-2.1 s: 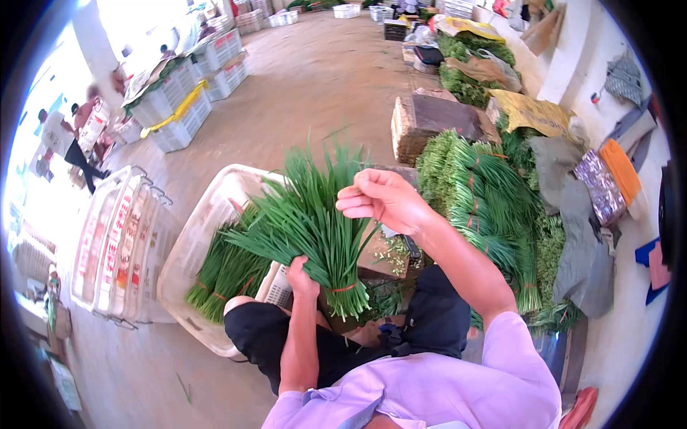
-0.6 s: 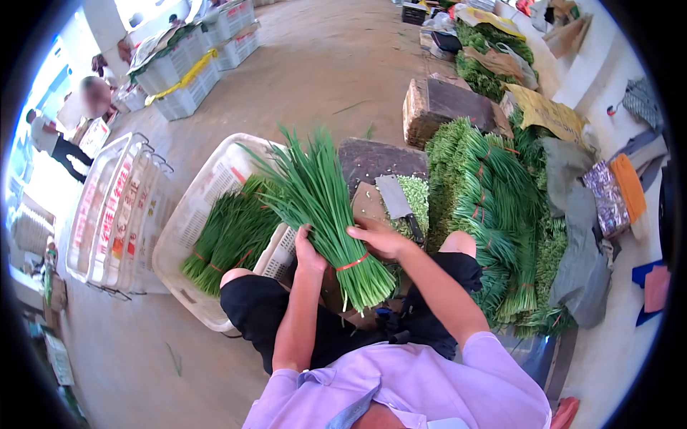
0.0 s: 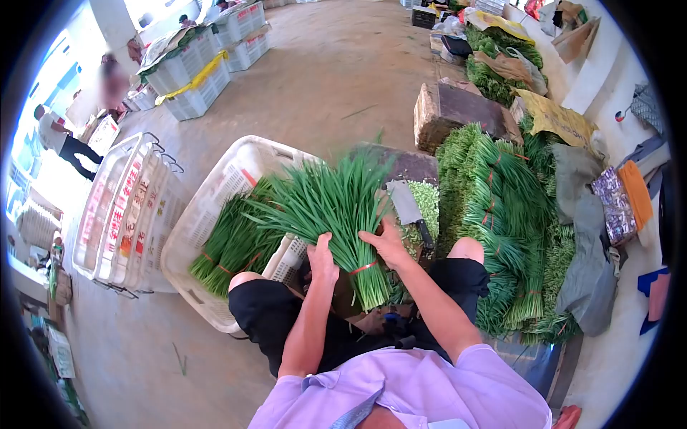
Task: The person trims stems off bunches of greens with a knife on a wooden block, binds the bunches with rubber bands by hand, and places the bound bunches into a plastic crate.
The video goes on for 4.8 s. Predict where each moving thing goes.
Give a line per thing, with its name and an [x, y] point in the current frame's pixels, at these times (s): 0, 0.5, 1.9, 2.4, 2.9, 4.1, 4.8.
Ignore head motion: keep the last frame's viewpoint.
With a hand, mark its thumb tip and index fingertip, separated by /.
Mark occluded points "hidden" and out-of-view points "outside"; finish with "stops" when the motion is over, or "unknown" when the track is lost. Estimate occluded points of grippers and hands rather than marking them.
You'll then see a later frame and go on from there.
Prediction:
bunch of green chives with red tie: [343, 223] [337, 221] [348, 224] [351, 224] [359, 223] [360, 226] [362, 230]
left hand: [327, 234]/[325, 225] [330, 238]/[330, 228] [342, 241]/[344, 231] [344, 243]/[346, 233] [349, 246]/[351, 236] [350, 245]/[352, 237] [358, 249]/[360, 239]
right hand: [359, 233]/[366, 218] [350, 229]/[357, 215] [373, 145]/[368, 136] [369, 122]/[366, 126] [324, 132]/[330, 132] [356, 137]/[353, 141] [320, 157]/[324, 164]

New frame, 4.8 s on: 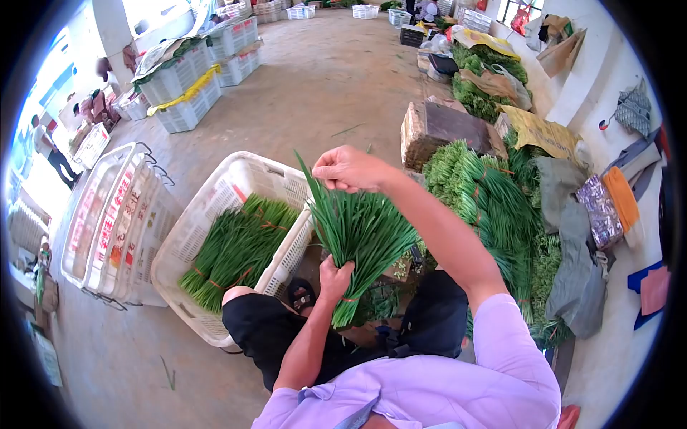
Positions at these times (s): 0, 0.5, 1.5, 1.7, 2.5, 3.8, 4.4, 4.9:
bunch of green chives with red tie: [354, 245] [334, 242] [331, 238] [336, 242] [344, 233] [340, 239] [340, 238] [339, 231]
left hand: [350, 264]/[352, 254] [319, 251]/[322, 241] [320, 247]/[316, 238] [325, 249]/[322, 238] [339, 251]/[331, 240] [335, 255]/[329, 244] [338, 256]/[331, 245] [340, 257]/[333, 247]
right hand: [317, 173]/[320, 180] [380, 282]/[369, 271] [357, 256]/[386, 231] [345, 252]/[376, 215] [357, 242]/[373, 220] [362, 228]/[364, 214] [355, 232]/[353, 231] [345, 246]/[347, 236]

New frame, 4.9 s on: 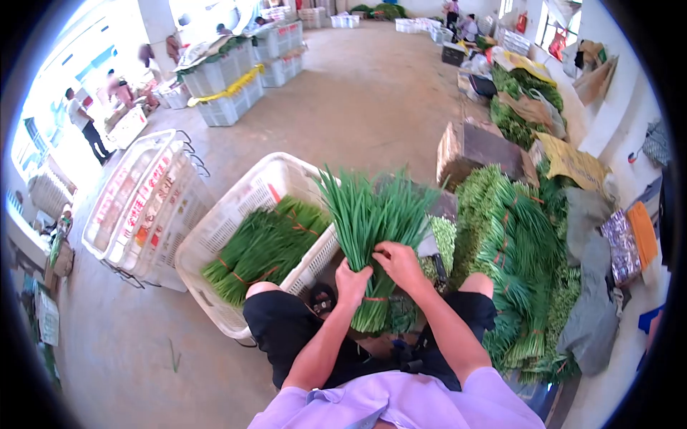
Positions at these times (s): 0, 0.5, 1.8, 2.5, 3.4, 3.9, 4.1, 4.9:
bunch of green chives with red tie: [371, 241] [368, 245] [365, 245] [365, 243] [369, 244] [366, 246] [367, 246] [351, 250]
left hand: [369, 267]/[363, 256] [363, 263]/[357, 254] [357, 258]/[353, 251] [361, 259]/[358, 253] [362, 259]/[359, 253] [362, 258]/[360, 253] [363, 258]/[360, 253] [345, 253]/[343, 247]
right hand: [376, 256]/[378, 247] [403, 253]/[402, 258] [406, 231]/[430, 211] [389, 231]/[386, 232] [383, 250]/[382, 251] [379, 253]/[377, 249] [374, 259]/[373, 251] [373, 301]/[371, 298]

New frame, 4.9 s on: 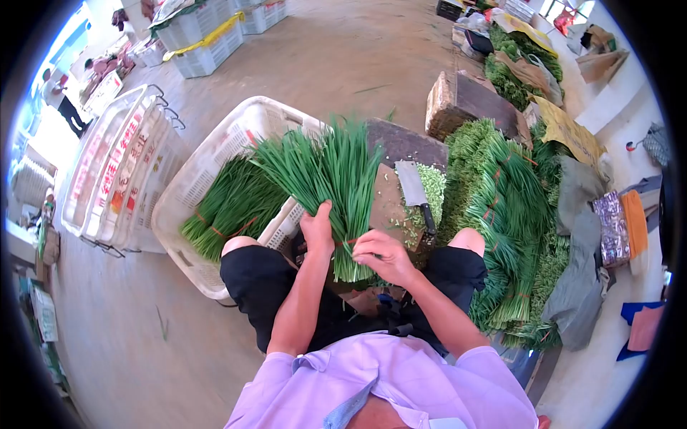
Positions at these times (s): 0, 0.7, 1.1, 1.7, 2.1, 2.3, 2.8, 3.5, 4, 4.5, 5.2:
bunch of green chives with red tie: [334, 197] [340, 192] [353, 197] [393, 175] [263, 127] [252, 199] [241, 208] [238, 206] [238, 206] hidden hidden
bunch of green chives with long red tie: hidden hidden hidden hidden hidden hidden hidden hidden [492, 236] [473, 164] [345, 209]
left hand: [327, 201]/[325, 195] [330, 202]/[326, 197] [331, 197]/[340, 193] [400, 205]/[357, 167] [249, 157]/[231, 116] [244, 220]/[235, 195] [248, 237]/[238, 217] [234, 239]/[205, 219] [222, 301]/[198, 297] [470, 203]/[440, 125] [382, 210]/[380, 180]
right hand: [359, 255]/[357, 252] [350, 230]/[348, 234] [391, 238]/[388, 225] [376, 232]/[387, 199] [293, 177]/[316, 125] [338, 197]/[357, 159] [410, 231]/[408, 228] [488, 245]/[495, 223] [493, 250]/[498, 228] [466, 192]/[483, 148] [428, 211]/[431, 205]

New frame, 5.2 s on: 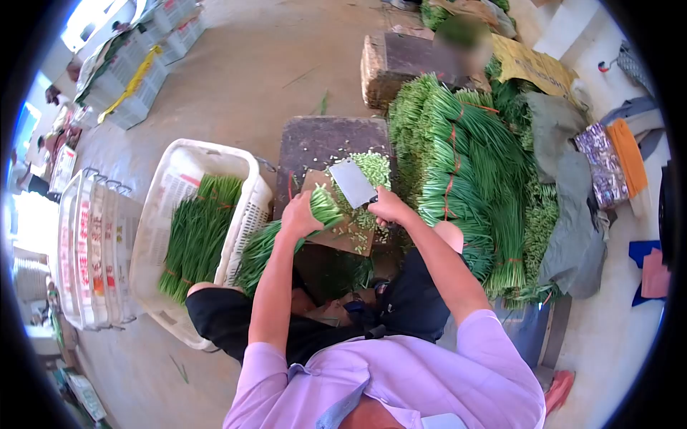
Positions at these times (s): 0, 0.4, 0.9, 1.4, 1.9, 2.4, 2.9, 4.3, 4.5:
bunch of green chives with long red tie: [281, 236] [284, 236] [280, 237] [284, 233] [283, 233] [284, 232] [285, 235] [288, 267] [289, 256]
cleaver with black handle: [355, 186] [368, 192] [348, 215] [347, 214] [329, 193] [348, 213] [360, 200] [332, 226] [332, 226]
left hand: [319, 224]/[310, 191] [336, 228]/[312, 187] [333, 222]/[319, 201] [332, 222]/[320, 203] [330, 220]/[321, 203] [332, 225]/[322, 204] [331, 224]/[321, 201] [207, 241]/[229, 202] [251, 235]/[229, 207]
right hand: [372, 209]/[376, 199] [383, 231]/[390, 219] [369, 249]/[373, 239] [361, 244]/[368, 240] [340, 220]/[345, 217] [359, 234]/[364, 230] [362, 220]/[371, 209] [257, 276]/[267, 210] [264, 258]/[279, 194]

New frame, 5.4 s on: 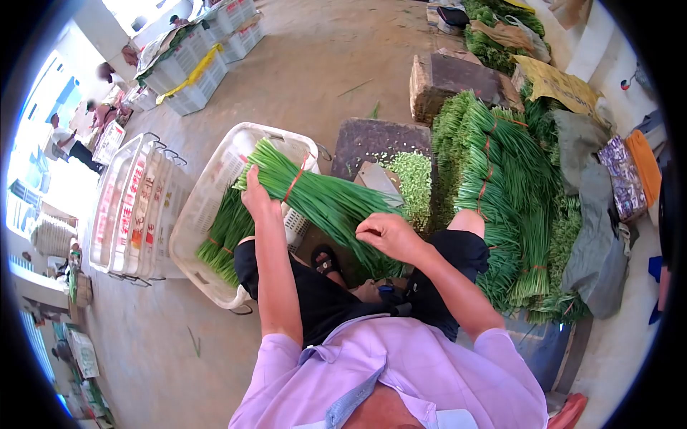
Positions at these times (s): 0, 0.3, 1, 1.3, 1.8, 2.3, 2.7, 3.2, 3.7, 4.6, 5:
bunch of green chives with long red tie: [322, 198] [326, 195] [318, 194] [316, 196] [315, 192] [315, 194] [308, 193] [312, 195] [305, 174] [332, 206] [325, 204]
left hand: [252, 164]/[257, 165] [259, 160]/[260, 161] [248, 163]/[249, 165] [247, 165]/[246, 164] [248, 162]/[247, 162] [248, 167]/[246, 167] [241, 168]/[241, 169] [246, 168]/[246, 168] [262, 180]/[237, 170] [320, 204]/[337, 197] [323, 212]/[332, 204]
right hand: [361, 238]/[361, 233] [341, 215]/[341, 210] [357, 214]/[360, 218] [382, 240]/[385, 243] [357, 221]/[362, 215] [353, 248]/[357, 246] [357, 231]/[358, 235] [362, 211]/[364, 215] [334, 213]/[303, 217] [354, 232]/[364, 206] [332, 190]/[332, 183]

